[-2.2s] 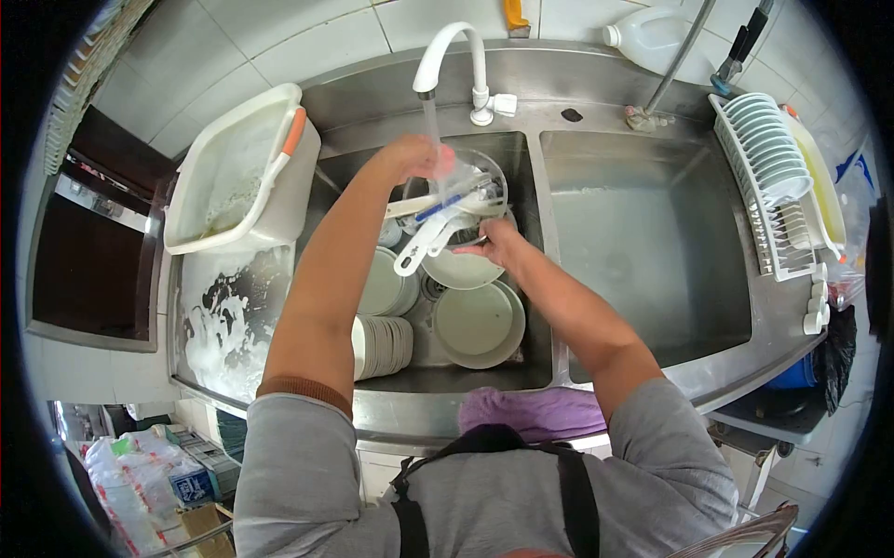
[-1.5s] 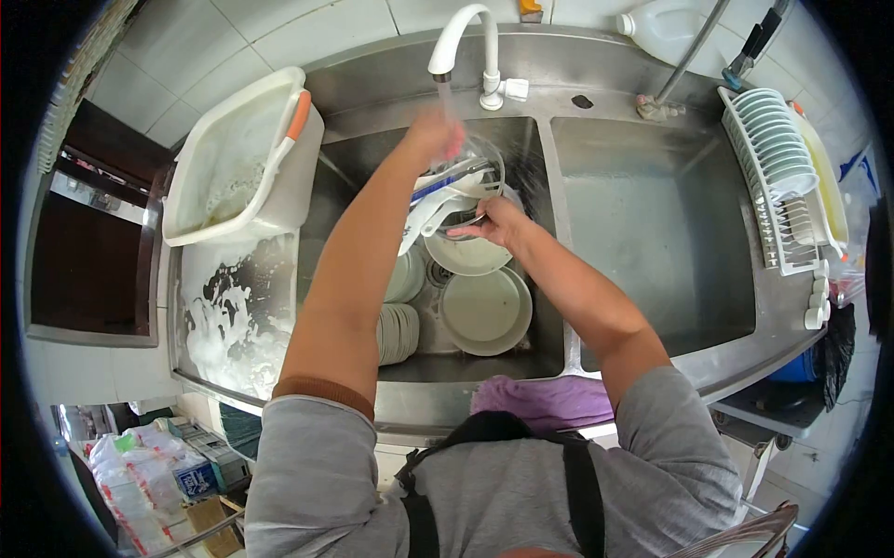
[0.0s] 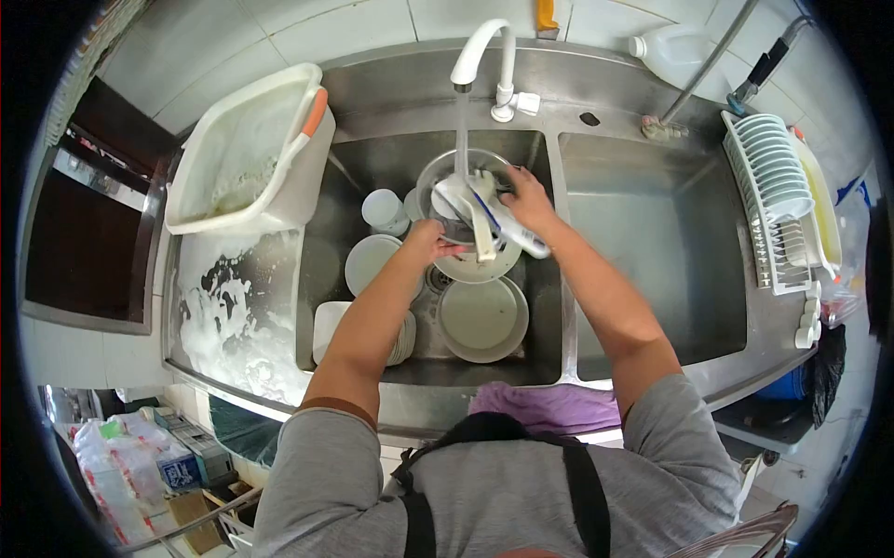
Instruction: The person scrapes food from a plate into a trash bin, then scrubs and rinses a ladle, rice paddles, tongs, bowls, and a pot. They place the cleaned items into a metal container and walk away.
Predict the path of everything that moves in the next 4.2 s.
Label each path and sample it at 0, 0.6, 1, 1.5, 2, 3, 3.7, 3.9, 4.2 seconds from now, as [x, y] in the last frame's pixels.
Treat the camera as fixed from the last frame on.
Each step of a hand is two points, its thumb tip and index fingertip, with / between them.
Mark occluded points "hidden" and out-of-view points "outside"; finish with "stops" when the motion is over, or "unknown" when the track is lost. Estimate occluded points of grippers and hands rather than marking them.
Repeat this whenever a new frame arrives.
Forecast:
large steel pot: [467, 198] [428, 223] [435, 222] [457, 227] [480, 191] [495, 183] [475, 224] [475, 229] [474, 219]
bunch of serving utensils (ladle, paddles, tongs): [482, 209] [438, 227] [448, 222] [464, 249] [460, 191] [479, 231] [477, 233] [473, 235] [463, 225]
large white rice paddle: [506, 226] [469, 228] [447, 229] [457, 257] [467, 259] [496, 264] [490, 261] [477, 262] [452, 252]
left hand: [446, 224]/[455, 223] [426, 251]/[437, 246] [424, 249]/[435, 246] [407, 204]/[415, 196] [466, 212]/[458, 184] [495, 246]/[481, 217] [483, 208]/[480, 212] [473, 225]/[462, 222] [465, 213]/[444, 221]
right hand: [504, 189]/[508, 163] [464, 213]/[468, 201] [477, 184]/[478, 185] [492, 247]/[484, 248] [487, 223]/[482, 214] [470, 281]/[450, 240] [502, 219]/[505, 222] [492, 242]/[497, 236] [490, 239]/[513, 215]

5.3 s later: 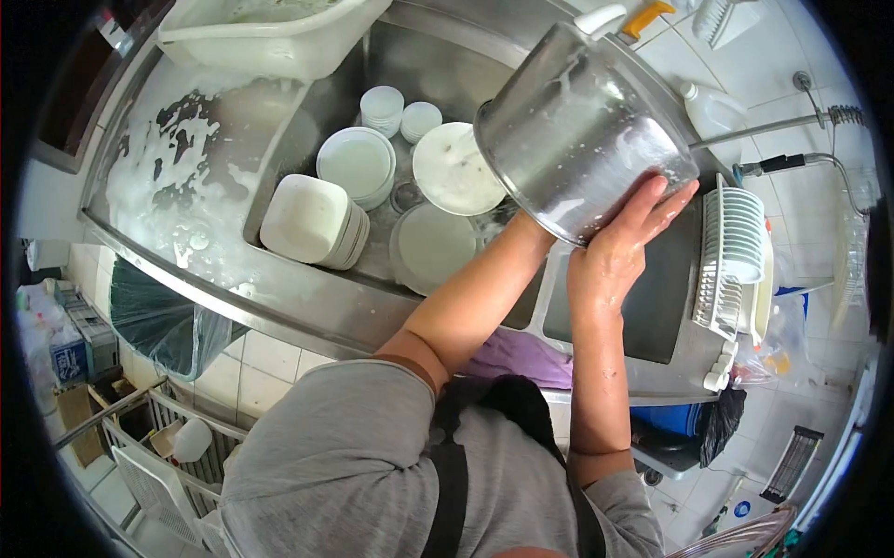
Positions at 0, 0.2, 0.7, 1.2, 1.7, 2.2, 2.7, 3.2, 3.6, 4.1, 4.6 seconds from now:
large steel pot: [584, 133] [654, 184] [709, 284] [625, 270] [652, 257] [656, 254] [643, 266] [654, 283] stops
bunch of serving utensils (ladle, paddles, tongs): hidden hidden hidden [561, 296] [565, 280] [575, 281] [589, 293] [554, 266] hidden hidden hidden
large white rice paddle: hidden hidden hidden [580, 309] [584, 294] [594, 295] [609, 301] [615, 314] [621, 327] stops
left hand: [604, 136]/[627, 131] [620, 170]/[632, 163] [614, 258]/[612, 256] [585, 267]/[560, 236] [604, 91]/[594, 81] [590, 81]/[578, 70] [605, 265]/[603, 256] [590, 279]/[579, 271] [638, 269]/[631, 271] [593, 266]/[596, 255] [615, 279]/[612, 272]
right hand: [612, 230]/[670, 173] [619, 249]/[693, 211] [623, 296]/[661, 276] [577, 286]/[576, 273] [592, 282]/[587, 281] [604, 278]/[602, 275] [587, 284]/[587, 280] [593, 279]/[592, 275] [641, 277]/[632, 263] [619, 281]/[634, 265] [636, 282]/[631, 271]

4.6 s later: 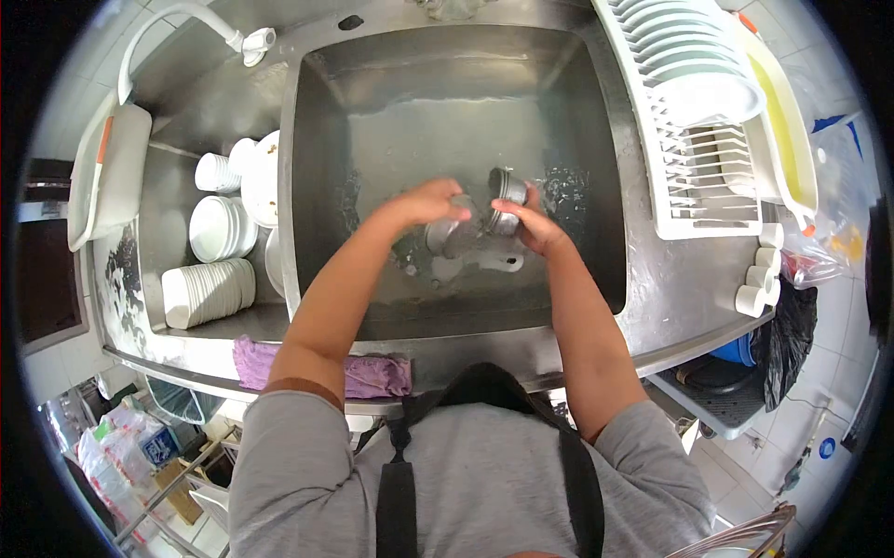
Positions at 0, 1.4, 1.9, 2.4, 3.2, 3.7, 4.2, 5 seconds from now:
large white rice paddle: [489, 259] [489, 259] [489, 259] [489, 259] [489, 259] [489, 259] [477, 272] [456, 293]
stack of small metal bowls: [507, 202] [525, 177] [423, 154] [324, 231] [342, 257] [411, 225] [479, 265] [674, 310]
left hand: [463, 209]/[464, 199] [443, 223]/[432, 216] [398, 165]/[392, 152] [262, 241]/[281, 214] [300, 265]/[304, 261] [360, 237]/[350, 236] [483, 239]/[477, 200] [470, 294]/[474, 273]
right hand: [493, 201]/[517, 179] [502, 207]/[547, 161] [414, 176]/[451, 102] [437, 214]/[436, 194] [423, 209]/[425, 204] [433, 157]/[421, 167] [517, 217]/[470, 221] [628, 308]/[654, 294]

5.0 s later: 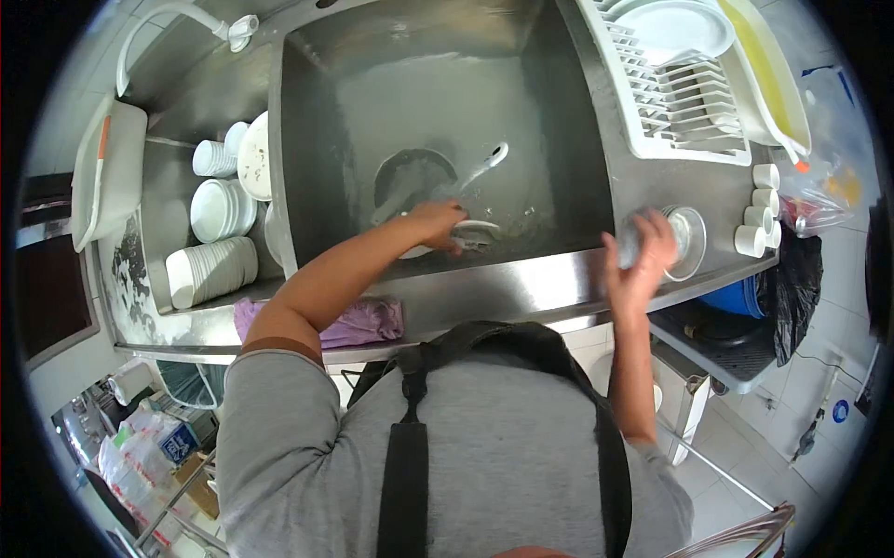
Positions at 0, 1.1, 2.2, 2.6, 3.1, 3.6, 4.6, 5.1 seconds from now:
large steel pot: [415, 187] [415, 187] [415, 187] [415, 187] [415, 187] [481, 166] [406, 111] [474, 100]
bunch of serving utensils (ladle, paddles, tongs): [405, 195] [416, 206] [426, 212] [440, 198] [446, 200] [407, 210] [243, 265] [262, 304]
large white rice paddle: [444, 237] [427, 192] [467, 225] [472, 219] [446, 223] [413, 223] [275, 264] [288, 294]
left hand: [460, 238]/[463, 219] [415, 193]/[422, 180] [445, 197]/[425, 184] [455, 192]/[457, 195] [459, 179]/[452, 184] [426, 205]/[425, 191] [266, 268]/[259, 246] [278, 302]/[292, 292]
right hand: [614, 233]/[638, 215] [419, 227]/[418, 230] [461, 219]/[456, 215] [460, 218]/[460, 214] [440, 199]/[441, 192] [464, 203]/[471, 188] [494, 103]/[470, 103] [541, 144]/[535, 138]

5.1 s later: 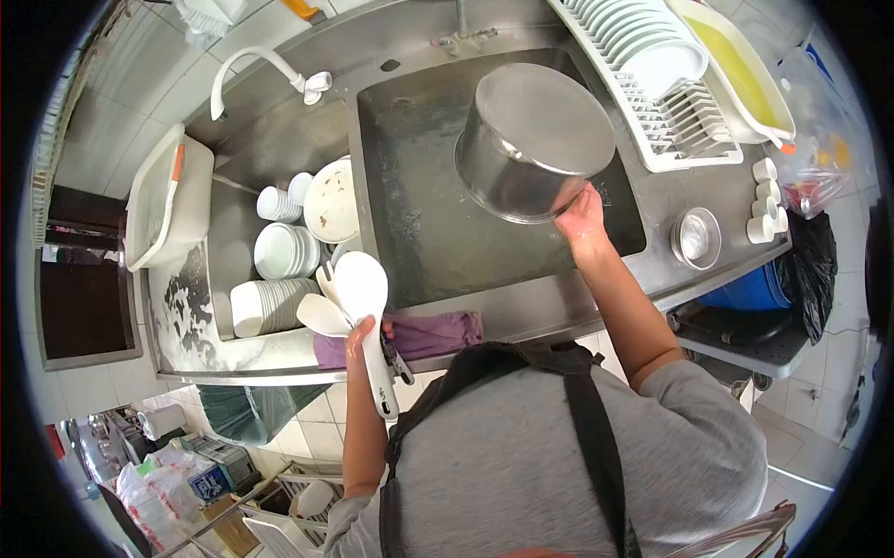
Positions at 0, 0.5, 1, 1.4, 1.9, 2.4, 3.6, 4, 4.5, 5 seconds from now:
large steel pot: [534, 142] [565, 80] [537, 105] [517, 190] [616, 342] [695, 338] [769, 319] [783, 319] [783, 321] [721, 333]
bunch of serving utensils (ladle, paddles, tongs): [355, 315] [355, 315] [359, 316] [359, 317] [446, 278] [572, 292] [696, 302] [709, 291] [710, 256] [678, 272]
large white rice paddle: [367, 318] [367, 318] [371, 319] [369, 321] [448, 294] [572, 300] [685, 290] [700, 277] [698, 243] [663, 261]
stack of small metal bowls: [696, 239] [696, 239] [696, 239] [696, 239] [696, 239] [696, 239] [725, 148] [637, 161] [747, 314] [690, 316]
left hand: [370, 314]/[380, 309] [368, 316]/[385, 303] [371, 317]/[389, 311] [370, 318]/[385, 320] [455, 298]/[434, 235] [564, 281]/[599, 276] [722, 135]/[709, 111] [607, 174]/[589, 135] [734, 299]/[755, 278] [660, 365]/[661, 362]
right hand: [581, 173]/[576, 168] [631, 96]/[623, 83] [610, 111]/[585, 105] [591, 116]/[574, 143] [573, 362]/[591, 353] [633, 363]/[627, 355] [709, 371]/[715, 366] [713, 352]/[723, 344] [709, 352]/[721, 345] [711, 333]/[709, 311]

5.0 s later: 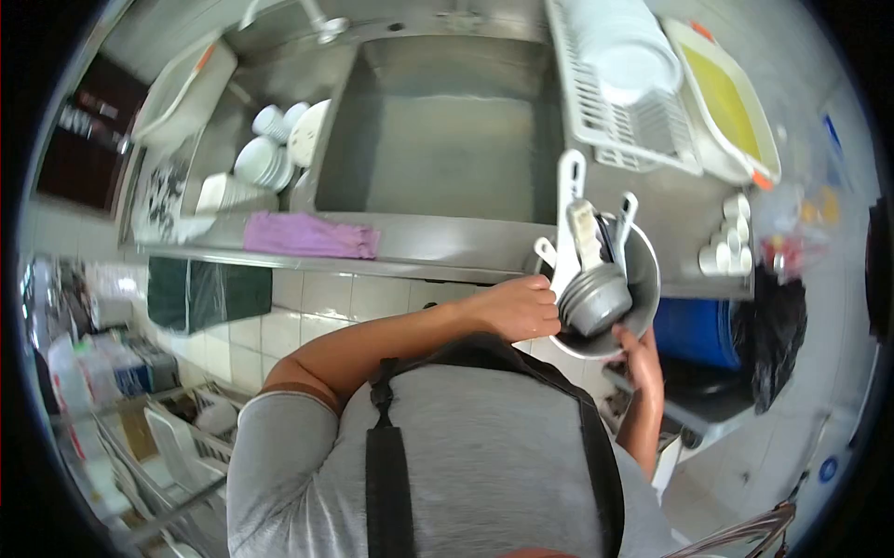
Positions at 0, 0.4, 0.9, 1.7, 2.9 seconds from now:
large steel pot: [601, 286] [432, 272] [230, 257] [139, 283] [112, 284]
bunch of serving utensils (ladle, paddles, tongs): [584, 240] [404, 218] [208, 223] [130, 281] [108, 282]
large white rice paddle: [568, 223] [388, 213] [202, 222] [129, 284] [107, 285]
stack of small metal bowls: [595, 299] [442, 283] [244, 258] [148, 287] [117, 284]
left hand: [538, 329]/[540, 324] [332, 345]/[335, 330] [209, 415]/[209, 408] [253, 422]/[258, 422] [149, 362]/[153, 363]
right hand: [617, 326]/[625, 307] [456, 319]/[462, 287] [246, 272]/[249, 259] [143, 282]/[144, 273] [111, 284]/[115, 278]

